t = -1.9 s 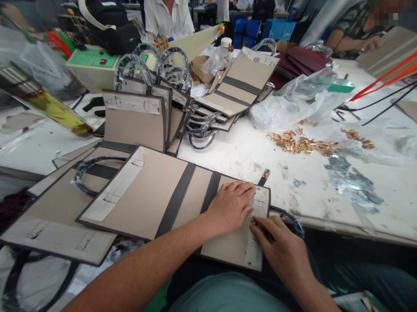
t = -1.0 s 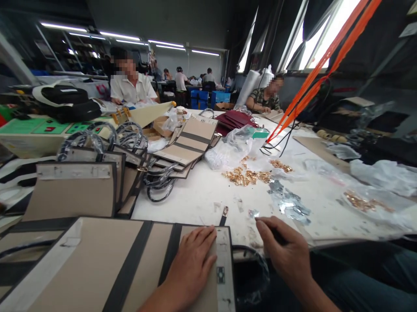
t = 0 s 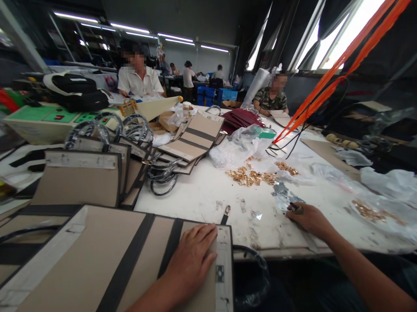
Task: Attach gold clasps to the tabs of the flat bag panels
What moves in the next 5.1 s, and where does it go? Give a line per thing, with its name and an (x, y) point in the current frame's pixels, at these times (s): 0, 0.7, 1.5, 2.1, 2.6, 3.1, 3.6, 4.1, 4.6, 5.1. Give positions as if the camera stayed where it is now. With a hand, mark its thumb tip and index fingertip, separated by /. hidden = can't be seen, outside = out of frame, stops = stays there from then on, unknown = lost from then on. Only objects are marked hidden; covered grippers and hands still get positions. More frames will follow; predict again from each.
small hand tool with pale handle: (296, 209) (231, 228) (230, 233) (237, 229) (238, 227) (237, 229) (245, 229) (232, 228) (226, 222) (227, 229)
small silver metal plate: (287, 210) (220, 233) (220, 233) (224, 237) (225, 237) (227, 238) hidden hidden hidden hidden
left hand: (211, 252)/(220, 230) (217, 260)/(221, 233) (216, 260)/(221, 235) (220, 241)/(223, 239) (219, 239)/(223, 238) (225, 239)/(226, 238) (222, 241)/(224, 239) (220, 246)/(223, 237) (217, 251)/(220, 241) (217, 250)/(222, 237)
right hand: (289, 212)/(291, 212) (223, 233)/(226, 238) (222, 237)/(224, 242) (229, 241)/(230, 243) (227, 236)/(232, 242) (230, 238)/(234, 241) (240, 211)/(248, 226) (221, 219)/(229, 233) (209, 217)/(221, 231) (215, 219)/(226, 233)

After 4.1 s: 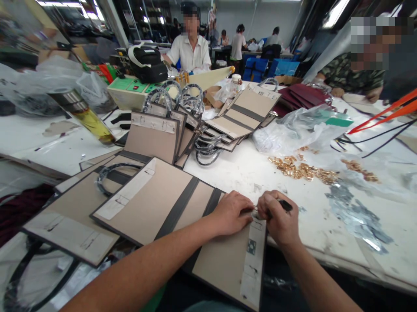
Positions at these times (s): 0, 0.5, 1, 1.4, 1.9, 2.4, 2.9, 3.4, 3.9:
small hand tool with pale handle: (277, 206) (274, 199) (273, 205) (272, 208) (284, 220) (286, 218) (289, 232) (283, 236) (283, 235)
left hand: (253, 219)/(257, 213) (250, 222)/(254, 215) (250, 221)/(256, 212) (250, 227)/(254, 213) outside/(258, 259) (233, 295)/(254, 255) (239, 288)/(255, 244) stops
right hand: (266, 194)/(271, 211) (256, 189)/(264, 205) (261, 192)/(269, 209) (261, 197)/(266, 211) (280, 199)/(281, 214) (284, 200)/(284, 216) (290, 211)/(289, 224) (305, 215)/(302, 233) (267, 217)/(274, 240)

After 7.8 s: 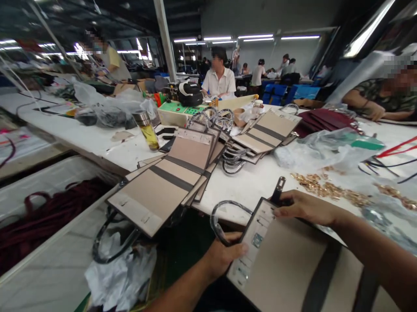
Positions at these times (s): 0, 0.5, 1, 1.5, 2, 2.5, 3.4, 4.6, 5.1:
beige bag panel with dark stripes and handles: (342, 286) (326, 281) (340, 287) (350, 284) (349, 284) (345, 287) (350, 291) (333, 284) (333, 284)
small hand tool with pale handle: (283, 203) (279, 202) (301, 218) (305, 230) (297, 227) (278, 209) (313, 236) (304, 247) (299, 244)
small silver metal plate: (240, 277) (246, 262) (256, 262) (258, 262) (260, 262) (259, 265) (259, 271) (252, 263) (252, 263)
left hand: (250, 247)/(255, 242) (253, 233)/(257, 239) (265, 233)/(267, 239) (266, 232)/(266, 239) (267, 230)/(267, 239) (267, 232)/(266, 239) (267, 236)/(265, 242) (267, 232)/(271, 210) (263, 227)/(270, 207)
right hand: (276, 208)/(277, 204) (269, 205)/(269, 207) (302, 198)/(301, 211) (308, 213)/(308, 229) (304, 211)/(304, 228) (266, 196)/(273, 216) (296, 214)/(301, 233) (280, 223)/(275, 218) (277, 225)/(270, 214)

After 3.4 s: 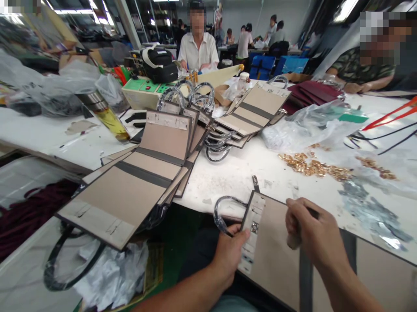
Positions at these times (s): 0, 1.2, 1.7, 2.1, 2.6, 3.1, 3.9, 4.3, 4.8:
beige bag panel with dark stripes and handles: (329, 264) (314, 258) stops
small hand tool with pale handle: (301, 227) (289, 232) (284, 230) (284, 228) (328, 209) (370, 214) (328, 212) (299, 210) (300, 227)
small silver metal plate: (246, 264) (239, 255) stops
small silver metal plate: hidden hidden hidden hidden hidden (351, 208) (306, 203) (278, 200) (270, 206)
left hand: (253, 229)/(252, 232) (253, 223)/(257, 199) (249, 217)/(256, 195) (250, 215)/(258, 196) (248, 216)/(256, 194) (248, 217)/(255, 194) (250, 221)/(255, 196) (254, 226)/(255, 196) (257, 225)/(255, 196)
right hand: (283, 204)/(288, 224) (266, 211)/(261, 205) (263, 213)/(257, 202) (263, 214)/(256, 199) (313, 201)/(306, 197) (356, 210)/(355, 210) unknown

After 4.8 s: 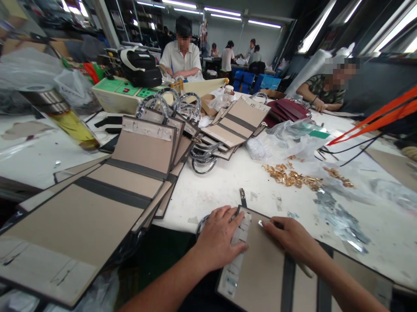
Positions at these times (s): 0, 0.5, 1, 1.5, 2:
small hand tool with pale handle: (290, 245) (271, 230) (263, 218) (260, 219) (264, 218)
small silver metal plate: (231, 286) (231, 286) (231, 286) (231, 288) (235, 295)
small silver metal plate: (261, 223) (247, 216) (246, 218) stops
right hand: (261, 221)/(273, 238) (246, 214)/(258, 227) (248, 216)/(255, 222) (250, 218)/(252, 221) (255, 216)/(258, 223)

